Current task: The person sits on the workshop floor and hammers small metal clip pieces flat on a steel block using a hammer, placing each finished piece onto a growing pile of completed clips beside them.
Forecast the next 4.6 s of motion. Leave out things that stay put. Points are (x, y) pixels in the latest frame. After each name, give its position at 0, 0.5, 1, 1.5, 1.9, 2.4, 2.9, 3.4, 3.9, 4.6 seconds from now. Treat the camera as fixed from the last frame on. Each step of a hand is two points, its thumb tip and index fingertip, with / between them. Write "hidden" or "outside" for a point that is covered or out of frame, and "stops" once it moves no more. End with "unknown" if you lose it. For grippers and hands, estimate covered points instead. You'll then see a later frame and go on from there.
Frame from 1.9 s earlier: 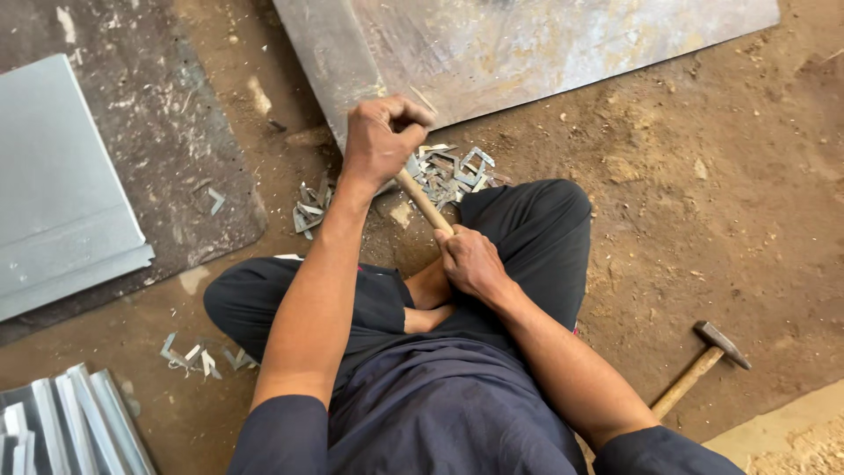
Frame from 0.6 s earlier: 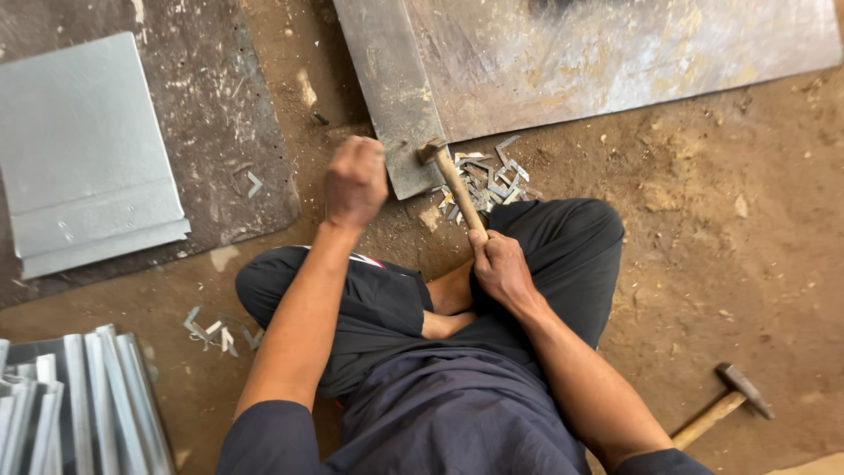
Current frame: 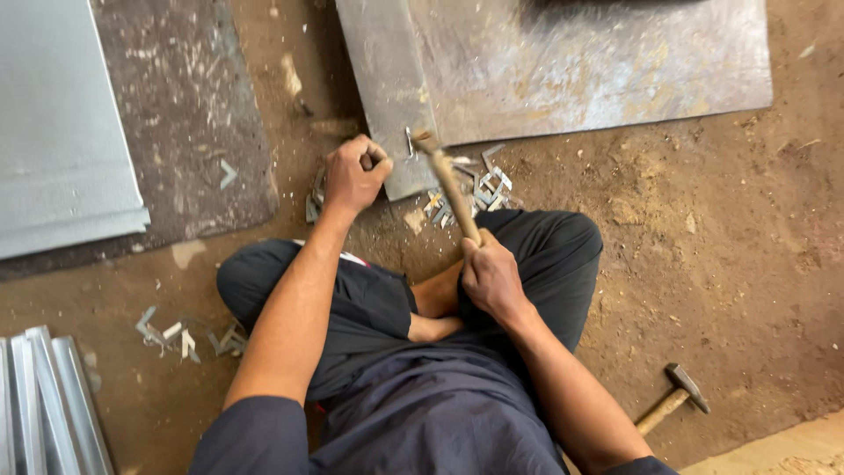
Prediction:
wooden-handled hammer: (451, 189) (457, 175) (469, 186) (459, 202) (459, 197) (453, 181) (456, 197) (448, 221) (444, 212) (445, 212)
L-shaped metal clip: (410, 149) (412, 152) (411, 150) (400, 156) (403, 142) (405, 145) (404, 148) (467, 150) hidden hidden
left hand: (389, 160)/(381, 160) (390, 164)/(381, 162) (387, 150)/(382, 141) (389, 150)/(387, 130) (388, 150)/(383, 147) (386, 147)/(384, 144) (383, 149)/(379, 148) (444, 148)/(452, 142) (331, 189)/(328, 175) (315, 170)/(308, 167)
right hand: (465, 243)/(471, 254) (467, 223)/(466, 227) (479, 228)/(485, 245) (472, 246)/(483, 271) (470, 240)/(481, 265) (467, 226)/(473, 239) (470, 249)/(475, 259) (458, 261)/(469, 282) (458, 255)/(467, 278) (460, 254)/(469, 277)

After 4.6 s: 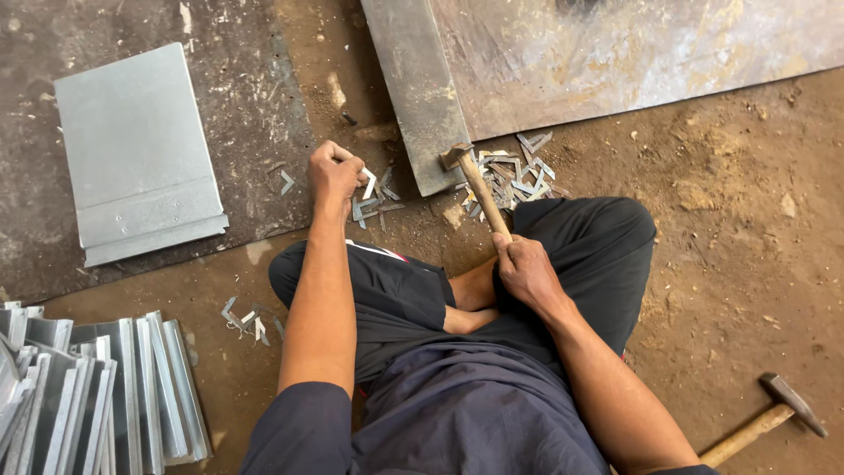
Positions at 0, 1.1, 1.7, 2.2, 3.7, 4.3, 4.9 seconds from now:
wooden-handled hammer: (481, 194) (479, 178) (465, 156) (497, 186) (474, 201) (470, 199) (485, 197)
L-shaped metal clip: (369, 181) (441, 145) (440, 146) (438, 144) (451, 127) hidden hidden
left hand: (360, 162)/(354, 159) (428, 161)/(417, 162) (425, 159)/(416, 159) (425, 144)/(427, 121) (423, 126)/(430, 121) (366, 173)/(363, 158) (381, 157)/(381, 152)
right hand: (496, 235)/(509, 259) (495, 225)/(508, 236) (482, 204)/(497, 220) (509, 231)/(523, 252) (493, 241)/(494, 276) (487, 231)/(489, 269) (495, 240)/(502, 262)

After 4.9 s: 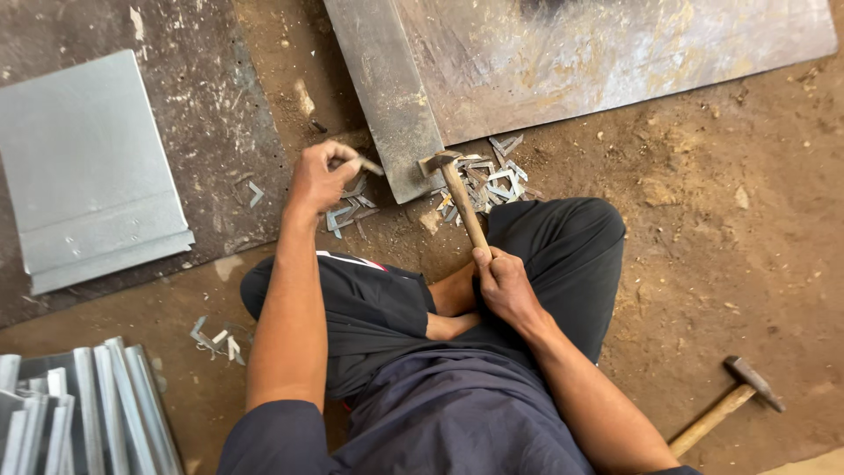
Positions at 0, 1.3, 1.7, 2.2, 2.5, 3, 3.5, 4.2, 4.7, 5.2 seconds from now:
wooden-handled hammer: (463, 205) (464, 198) (469, 201) (466, 193) (468, 180) (445, 175) (463, 181) (448, 205) stops
L-shaped metal clip: (371, 165) (418, 155) (420, 153) (417, 160) (417, 160) (417, 160) hidden hidden hidden hidden
left hand: (356, 167)/(355, 161) (396, 154)/(393, 149) (404, 160)/(403, 152) (414, 175)/(368, 131) (416, 177)/(379, 140) (415, 175)/(381, 140) (393, 189)/(387, 198) (337, 145)/(324, 137) (335, 187)/(338, 183) (240, 173)/(234, 164)
right hand: (475, 247)/(482, 268) (481, 244)/(494, 262) (486, 243)/(497, 263) (487, 241)/(495, 259) (487, 227)/(494, 241) (466, 217)/(480, 232) (481, 225)/(491, 247) (462, 245)/(474, 268) stops

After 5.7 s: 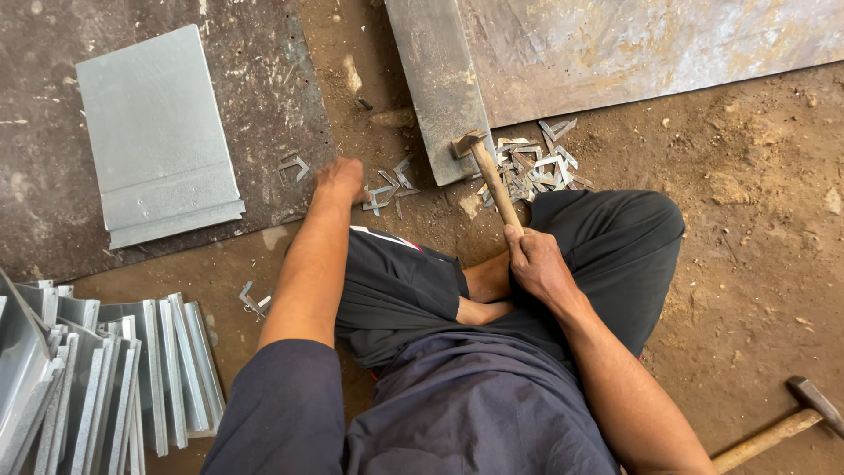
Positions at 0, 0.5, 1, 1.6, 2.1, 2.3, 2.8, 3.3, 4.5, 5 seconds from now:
wooden-handled hammer: (493, 182) (495, 181) (506, 181) (500, 166) (507, 188) (511, 186) (515, 179) (505, 162) (501, 188) (490, 182)
L-shaped metal clip: hidden (373, 153) (458, 132) (455, 131) (465, 132) (465, 132) (462, 140) (462, 139) (412, 108) (473, 109)
left hand: (364, 197)/(354, 180) (375, 146)/(377, 134) (446, 147)/(441, 135) (443, 140)/(442, 137) (442, 140)/(443, 136) (443, 140)/(443, 138) (441, 124)/(455, 118) (455, 157)/(413, 116) (411, 128)/(408, 134) (483, 120)/(475, 105)
right hand: (507, 227)/(520, 253) (508, 224)/(519, 247) (518, 228)/(531, 251) (519, 214)/(533, 231) (524, 242)/(539, 260) (524, 243)/(531, 250) (525, 226)/(537, 250) (521, 214)/(531, 231) (515, 233)/(523, 259) (505, 227)/(512, 253)

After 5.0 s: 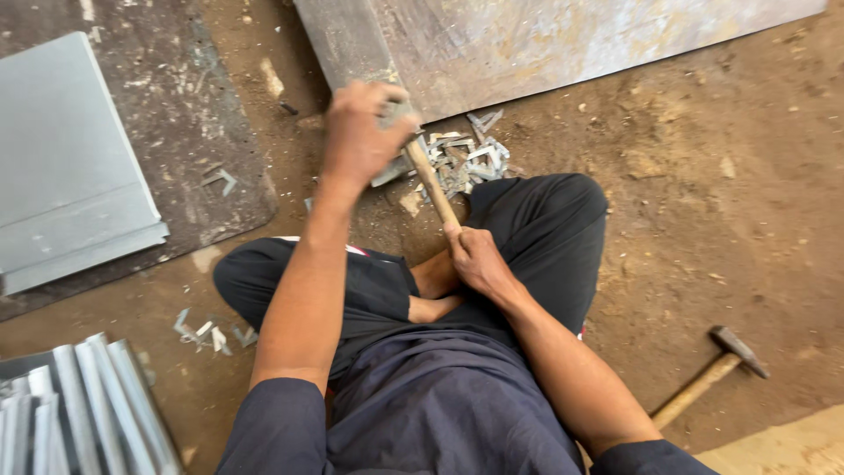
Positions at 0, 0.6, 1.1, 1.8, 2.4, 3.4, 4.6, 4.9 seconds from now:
wooden-handled hammer: (429, 182) (428, 181) (440, 172) (430, 170) (424, 135) (433, 153) (423, 195) (424, 198)
L-shaped metal clip: hidden hidden (367, 129) (391, 125) (395, 129) (391, 133) (356, 107) (439, 99)
left hand: (413, 121)/(403, 107) (346, 186)/(320, 161) (363, 124)/(363, 132) (379, 147)/(373, 147) (380, 144)/(374, 144) (371, 132)/(364, 135) (338, 113)/(336, 107) (432, 104)/(434, 88)
right hand: (449, 224)/(459, 249) (448, 221)/(457, 252) (453, 219)/(461, 241) (452, 219)/(469, 240) (444, 192)/(457, 210) (454, 211)/(465, 230) (442, 235)/(462, 256) (438, 231)/(457, 254)

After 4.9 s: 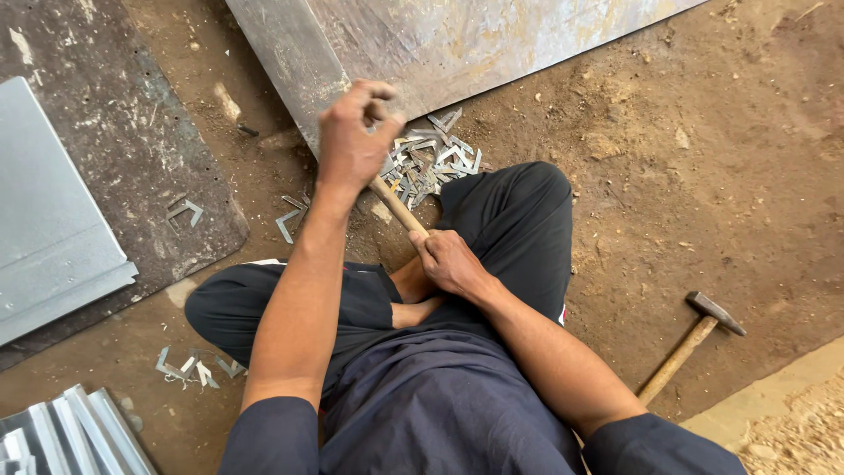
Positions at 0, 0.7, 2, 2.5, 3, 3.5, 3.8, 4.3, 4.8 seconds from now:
wooden-handled hammer: (394, 205) (390, 192) (387, 150) (405, 168) (422, 181) (407, 172) (397, 158) (383, 158) (395, 159)
left hand: (388, 112)/(388, 96) (302, 209)/(269, 186) (335, 142)/(328, 148) (334, 140)/(325, 142) (337, 142)/(339, 134) (356, 165)/(299, 131) (357, 166)/(328, 145) (358, 165)/(329, 145) (347, 177)/(336, 179)
right hand: (412, 235)/(434, 256) (418, 229)/(435, 252) (412, 206)/(424, 216) (429, 211)/(439, 223) (445, 225)/(461, 246) (432, 221)/(449, 238) (425, 205)/(439, 220) (410, 198)/(424, 206) (424, 202)/(442, 217)

